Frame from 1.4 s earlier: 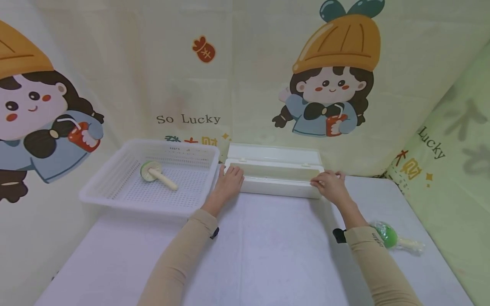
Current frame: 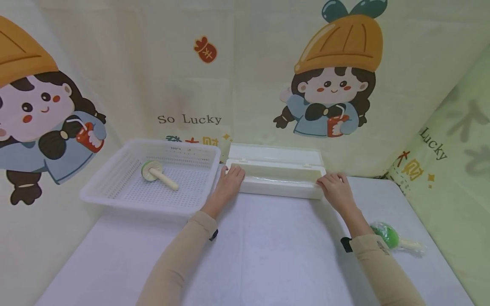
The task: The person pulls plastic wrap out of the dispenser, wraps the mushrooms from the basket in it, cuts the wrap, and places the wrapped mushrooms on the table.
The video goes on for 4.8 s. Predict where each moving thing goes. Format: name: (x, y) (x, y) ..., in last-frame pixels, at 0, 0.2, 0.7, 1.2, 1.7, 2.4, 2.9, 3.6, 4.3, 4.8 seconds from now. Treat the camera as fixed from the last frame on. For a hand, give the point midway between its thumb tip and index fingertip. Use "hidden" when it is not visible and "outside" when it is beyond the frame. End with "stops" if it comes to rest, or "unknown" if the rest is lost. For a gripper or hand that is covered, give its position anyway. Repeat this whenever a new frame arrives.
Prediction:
clear plastic wrap sheet: (278, 179) (278, 180) (279, 183) (280, 187) (280, 190) (279, 192) (279, 194) (279, 197) (279, 200) (279, 203)
left hand: (240, 178) (240, 179) (239, 182) (239, 185) (239, 189) (238, 193) (238, 196) (237, 199) (237, 202) (236, 206)
right hand: (320, 183) (320, 184) (323, 191) (326, 195) (327, 199) (328, 202) (329, 206) (330, 211) (332, 215) (333, 218)

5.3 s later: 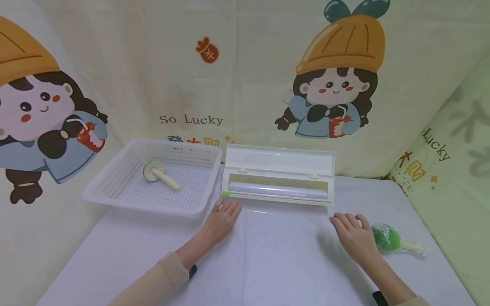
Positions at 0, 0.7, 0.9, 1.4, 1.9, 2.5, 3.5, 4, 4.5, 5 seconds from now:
clear plastic wrap sheet: (281, 206) (281, 207) (281, 208) (281, 210) (281, 214) (281, 216) (281, 223) (281, 226) (281, 229) (280, 232)
left hand: (236, 210) (234, 215) (234, 216) (233, 220) (232, 225) (231, 230) (229, 242) (228, 248) (226, 253) (225, 259)
right hand: (337, 223) (340, 228) (340, 230) (342, 235) (343, 241) (345, 248) (348, 262) (349, 268) (350, 275) (350, 280)

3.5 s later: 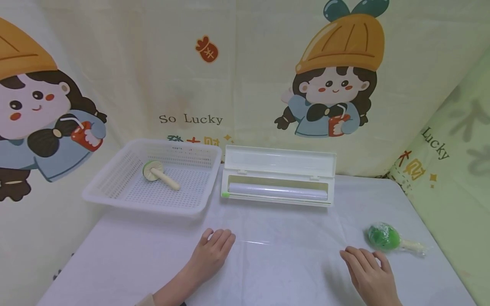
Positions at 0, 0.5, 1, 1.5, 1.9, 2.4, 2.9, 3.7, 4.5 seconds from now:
clear plastic wrap sheet: (281, 223) (281, 225) (280, 229) (280, 232) (281, 233) (281, 236) (281, 232) (280, 222) (276, 219)
left hand: (229, 241) (228, 247) (226, 253) (225, 258) (224, 261) (223, 265) (226, 259) (230, 240) (232, 239)
right hand: (348, 261) (348, 267) (349, 274) (350, 279) (351, 282) (351, 286) (348, 279) (338, 256) (321, 253)

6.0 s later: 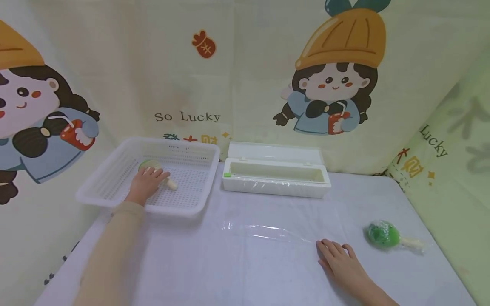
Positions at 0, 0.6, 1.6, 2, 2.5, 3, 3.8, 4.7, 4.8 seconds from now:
green-capped toy mushroom: (155, 173) (156, 172) (272, 217) (272, 217) (272, 217) (272, 217) (272, 200) stops
clear plastic wrap sheet: (275, 218) (275, 217) (276, 220) (276, 219) (277, 219) (279, 212) (279, 199) stops
left hand: (159, 182) (173, 177) (295, 225) (295, 226) (256, 230) (243, 226) (247, 199) (253, 192) (254, 191)
right hand: (320, 256) (321, 256) (321, 257) (321, 257) (321, 255) (323, 239) (317, 202) (288, 213) (280, 216)

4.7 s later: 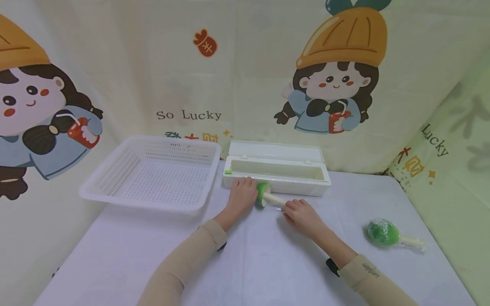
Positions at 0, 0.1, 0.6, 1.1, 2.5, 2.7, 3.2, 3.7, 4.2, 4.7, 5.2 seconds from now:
green-capped toy mushroom: (272, 198) (272, 198) (272, 197) (275, 197) (278, 189) (278, 189) (279, 198) (279, 207) (280, 214) (281, 219) (281, 224)
clear plastic wrap sheet: (278, 196) (278, 196) (278, 194) (278, 192) (280, 186) (280, 187) (279, 193) (279, 200) (280, 206) (280, 210) (280, 212)
left hand: (254, 190) (254, 189) (252, 189) (266, 207) (272, 191) (273, 192) (273, 200) (274, 211) (274, 217) (274, 222) (275, 227)
right hand: (287, 211) (280, 213) (281, 203) (288, 203) (288, 194) (290, 196) (292, 202) (295, 212) (296, 219) (296, 224) (298, 230)

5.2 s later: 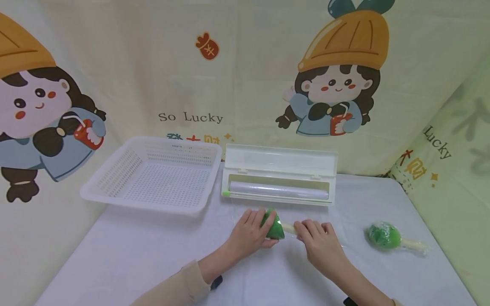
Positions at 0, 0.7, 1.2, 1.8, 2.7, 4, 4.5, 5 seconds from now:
green-capped toy mushroom: (283, 227) (283, 236) (284, 243) (284, 249) (285, 257) (281, 223) (279, 219) (280, 210)
clear plastic wrap sheet: (282, 215) (283, 220) (283, 224) (283, 227) (283, 232) (279, 203) stops
left hand: (276, 230) (277, 240) (278, 248) (278, 253) (279, 262) (273, 225) (272, 220) (272, 208)
right hand: (299, 233) (299, 244) (300, 252) (300, 257) (302, 266) (292, 228) (288, 223) (288, 213)

